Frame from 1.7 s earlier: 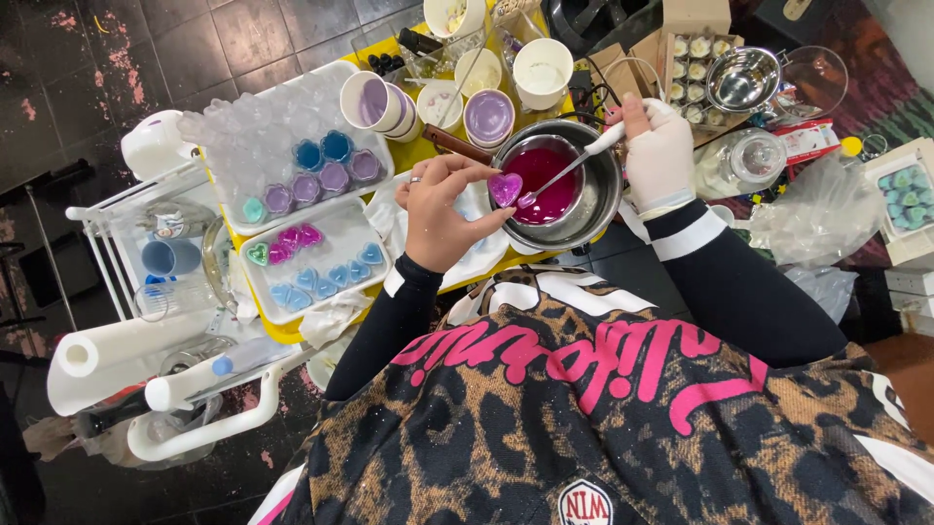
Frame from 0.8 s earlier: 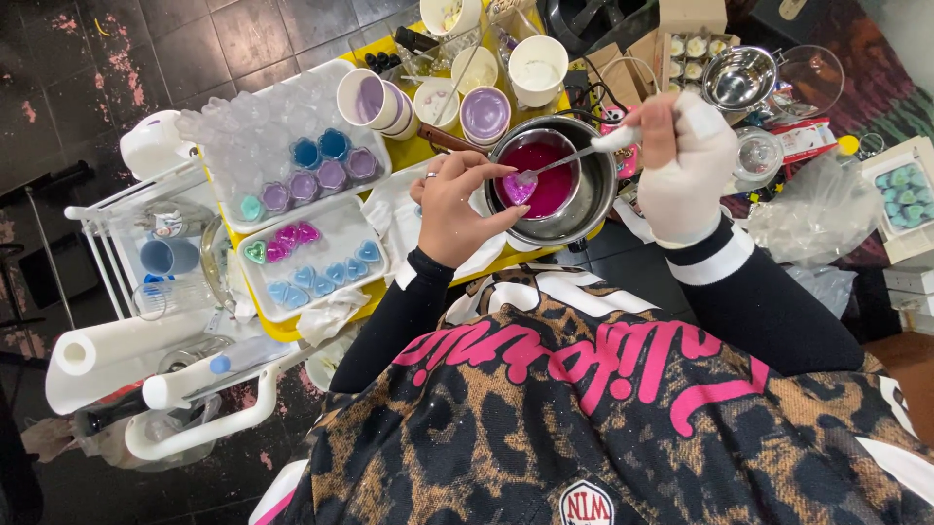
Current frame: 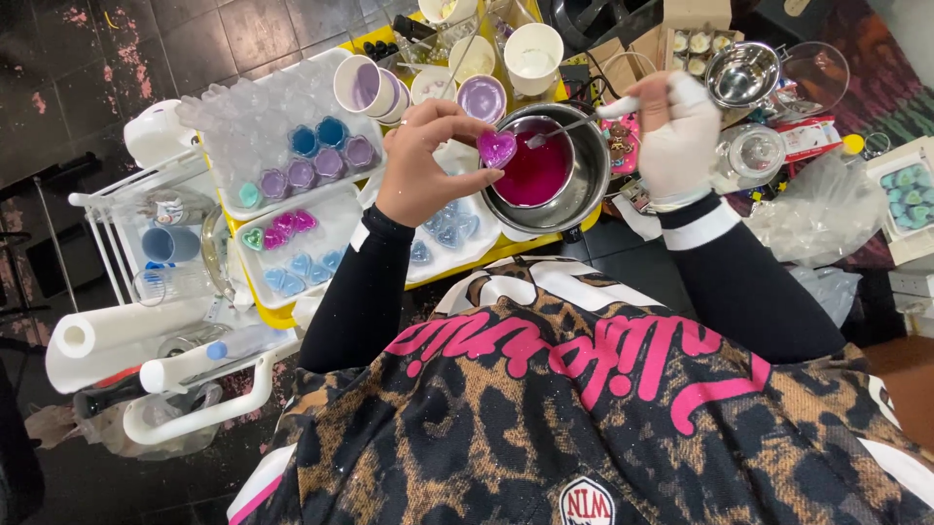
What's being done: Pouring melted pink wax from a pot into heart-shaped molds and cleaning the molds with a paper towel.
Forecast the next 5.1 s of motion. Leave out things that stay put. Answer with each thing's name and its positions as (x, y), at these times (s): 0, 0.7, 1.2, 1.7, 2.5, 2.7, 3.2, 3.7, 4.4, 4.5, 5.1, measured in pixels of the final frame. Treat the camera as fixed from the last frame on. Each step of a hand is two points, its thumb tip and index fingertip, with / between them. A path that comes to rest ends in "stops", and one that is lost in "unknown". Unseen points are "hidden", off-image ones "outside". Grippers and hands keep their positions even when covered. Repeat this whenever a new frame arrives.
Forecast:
heart mold filled with pink wax: (498, 149) (497, 161) (495, 173) (511, 176) (509, 181) (505, 178) (491, 187) (448, 216) (376, 265) (363, 270) (316, 280)
white-handled metal spoon: (587, 120) (564, 138) (585, 128) (588, 122) (591, 126) (610, 122) (560, 156) (557, 170) stops
white paper towel sheet: (309, 308) (309, 308) (309, 308) (309, 308) (309, 308) (309, 308) (309, 308) (309, 308) (309, 308) (309, 308) (332, 301)
left hand: (493, 175)/(487, 134) (499, 192)/(486, 151) (499, 203)/(485, 162) (514, 206)/(501, 169) (512, 211)/(500, 172) (508, 209)/(494, 170) (496, 216)/(479, 179) (462, 241)/(435, 212) (395, 285)/(362, 263) (382, 287)/(346, 265) (336, 296)/(301, 276)
right hand: (647, 78)/(630, 94) (608, 79)/(596, 106) (656, 58)/(635, 87) (673, 50)/(646, 78) (689, 81)/(664, 100) (702, 74)/(677, 93) (597, 110)/(589, 125) (674, 103)/(655, 91) (436, 291)/(432, 284) (416, 301)/(405, 293) (385, 282)/(385, 276)

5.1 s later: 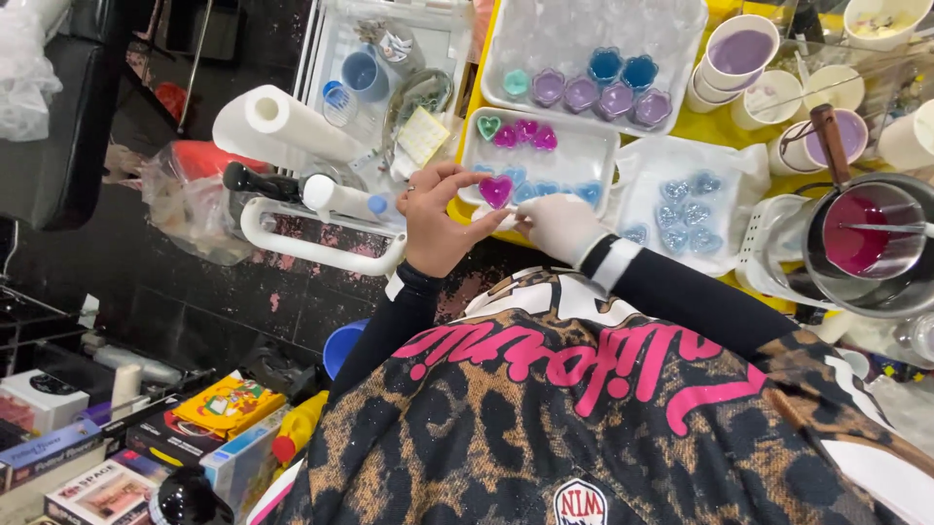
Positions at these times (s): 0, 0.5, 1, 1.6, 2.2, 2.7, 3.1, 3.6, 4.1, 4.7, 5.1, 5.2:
heart mold filled with pink wax: (495, 191) (512, 196) (513, 201) (498, 195) (496, 194) (500, 192) (501, 184) (503, 179) (507, 188) (522, 198) stops
white paper towel sheet: (505, 219) (520, 200) (529, 227) (523, 190) (515, 201) (523, 204) (522, 207) (516, 211) (543, 198) (497, 226) stops
left hand: (503, 217)/(485, 179) (513, 224)/(501, 182) (512, 231)/(503, 189) (496, 223)/(488, 184) (492, 217)/(483, 179) (496, 215)/(486, 176) (500, 209)/(492, 169) (499, 207)/(492, 165) (503, 215)/(494, 171) (517, 223)/(512, 179) stops
right hand: (523, 228)/(523, 223) (549, 178)/(531, 148) (555, 186)/(524, 174) (545, 187)/(548, 146) (540, 188)/(529, 154) (531, 180)/(517, 157) (542, 194)/(532, 175) (533, 226)/(531, 209) (566, 191)/(565, 160) (549, 169)/(510, 154) (552, 169)/(501, 159) (552, 168)/(500, 160)

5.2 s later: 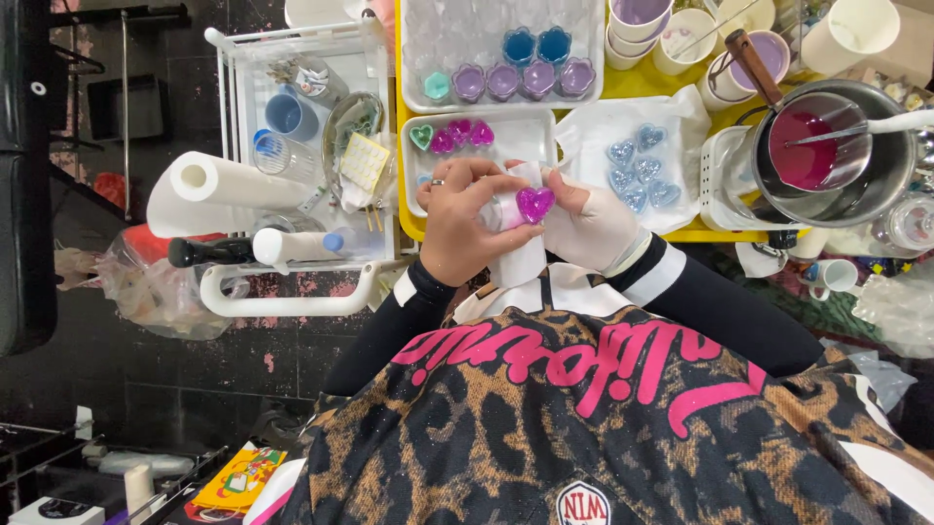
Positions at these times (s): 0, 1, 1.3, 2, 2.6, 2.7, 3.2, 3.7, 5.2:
white paper towel sheet: (518, 233) (521, 238) (519, 238) (521, 225) (519, 214) (521, 213) (526, 221) (527, 224) (548, 205)
left hand: (534, 232)/(521, 186) (533, 233)/(523, 187) (530, 232)/(522, 184) (493, 223)/(502, 203) (530, 227)/(498, 185) (539, 223)/(507, 176) (536, 210)/(519, 170) (534, 211)/(520, 173) (532, 218)/(516, 185)
right hand: (557, 164)/(502, 168) (557, 170)/(508, 168) (559, 173)/(511, 169) (565, 160)/(519, 158) (564, 158)/(521, 150) (564, 159)/(520, 150) (565, 166)/(526, 156) (566, 170)/(527, 162) (565, 175)/(552, 152)

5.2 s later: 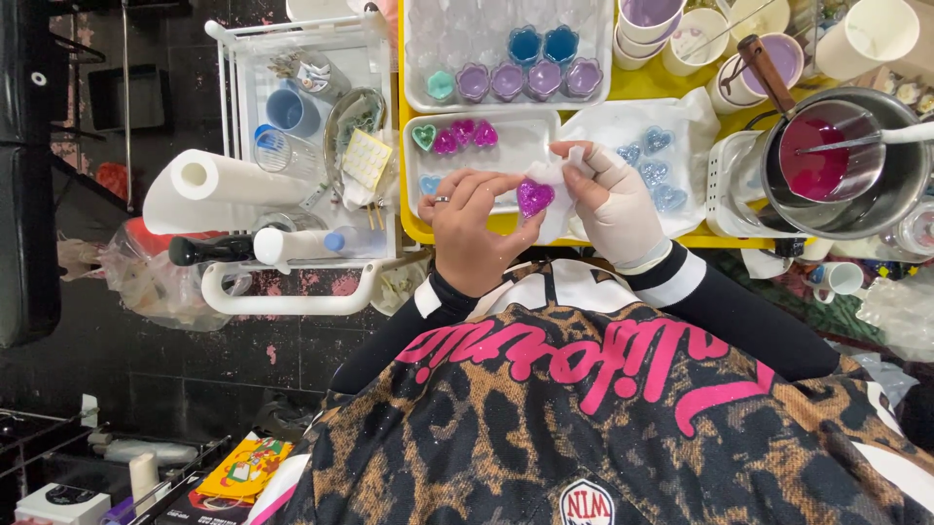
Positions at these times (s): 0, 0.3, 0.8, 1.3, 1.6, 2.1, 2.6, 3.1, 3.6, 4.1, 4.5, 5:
heart mold filled with pink wax: (534, 198) (531, 200) (528, 206) (515, 203) (500, 204) (481, 206) (480, 205) (484, 205) (482, 206) (481, 205) (485, 204) (493, 203)
white paper towel sheet: (552, 204) (553, 212) (558, 218) (549, 232) (531, 244) (502, 251) (506, 241) (515, 245) (512, 241) (510, 233) (512, 235) (526, 239)
left hand: (536, 217)/(520, 183) (534, 220)/(519, 188) (532, 226)/(513, 193) (523, 224)/(499, 192) (509, 223)/(485, 194) (488, 224)/(465, 197) (490, 223)/(465, 197) (494, 223)/(468, 196) (493, 224)/(465, 197) (492, 221)/(466, 196) (496, 221)/(470, 196) (504, 221)/(477, 196)
right hand: (569, 174)/(557, 151) (576, 174)/(564, 153) (580, 180)/(568, 163) (572, 199)/(558, 187) (554, 217)/(528, 207) (525, 239)/(505, 237) (541, 248)/(520, 230) (550, 253)/(519, 234) (525, 234)/(516, 224) (530, 235)/(522, 222) (538, 240)/(522, 228) (559, 222)/(530, 207)

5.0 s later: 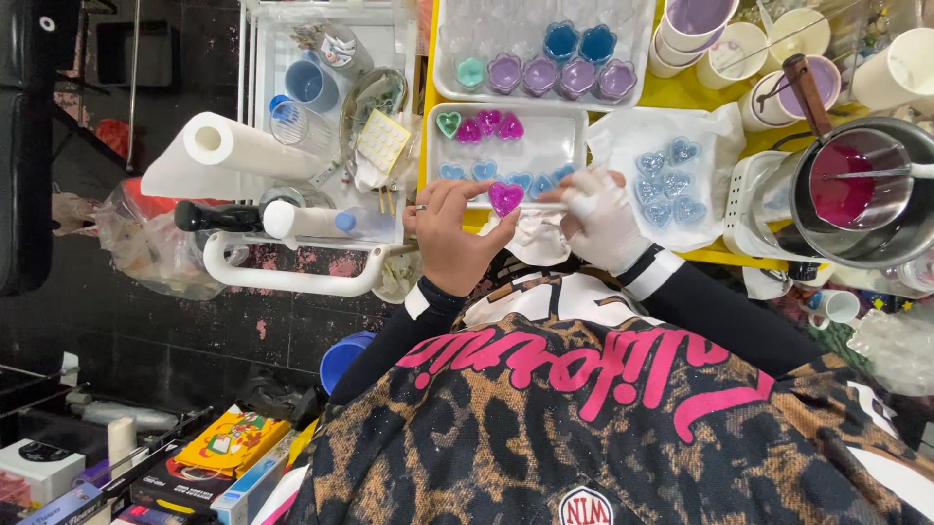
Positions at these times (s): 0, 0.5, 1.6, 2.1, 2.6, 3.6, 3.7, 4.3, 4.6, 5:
heart mold filled with pink wax: (505, 197) (519, 199) (541, 171) (562, 128) (557, 126) (554, 126) (552, 126) (523, 113) stops
left hand: (514, 216)/(489, 188) (519, 222)/(500, 189) (540, 233)/(482, 190) (505, 238)/(452, 209) (506, 233)/(460, 209) (503, 228)/(468, 210) (503, 230)/(469, 212) (506, 226)/(480, 209) (549, 219)/(538, 209) (591, 229)/(578, 190)
right hand: (567, 222)/(539, 204) (513, 229)/(527, 172) (534, 191)/(552, 145) (556, 145)/(573, 113) (552, 141)/(565, 118) (559, 147)/(573, 120) (559, 146)/(571, 120) (571, 153)/(584, 124) (656, 183)/(673, 164) outside

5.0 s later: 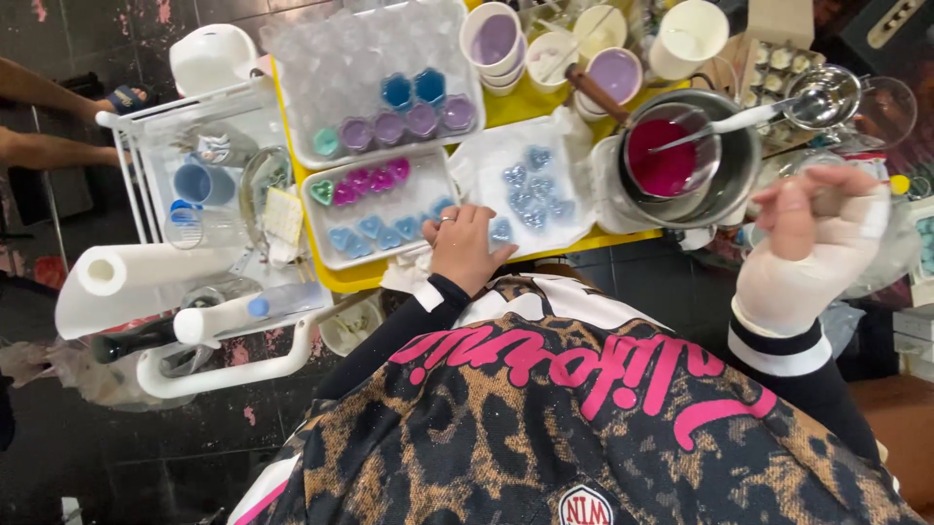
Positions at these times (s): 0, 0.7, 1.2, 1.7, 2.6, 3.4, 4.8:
white-handled metal spoon: (708, 131) (708, 131) (738, 133) (737, 137) (743, 114) (720, 112) (837, 83)
clear bluish heart mold: (499, 230) (503, 206) (513, 210) (590, 207) (624, 170) (668, 110) (691, 115)
left hand: (512, 249)/(492, 216) (498, 221)/(481, 205) (502, 232)/(486, 201) (553, 234)/(553, 197) (583, 216)/(574, 170) (611, 173)/(606, 132) (639, 171)/(626, 130)
right hand: (780, 190)/(810, 176) (802, 113)/(810, 99) (768, 118)/(761, 105) (740, 128)/(731, 117) (763, 113)/(743, 114) (749, 103)/(727, 113) (824, 114)/(800, 126)

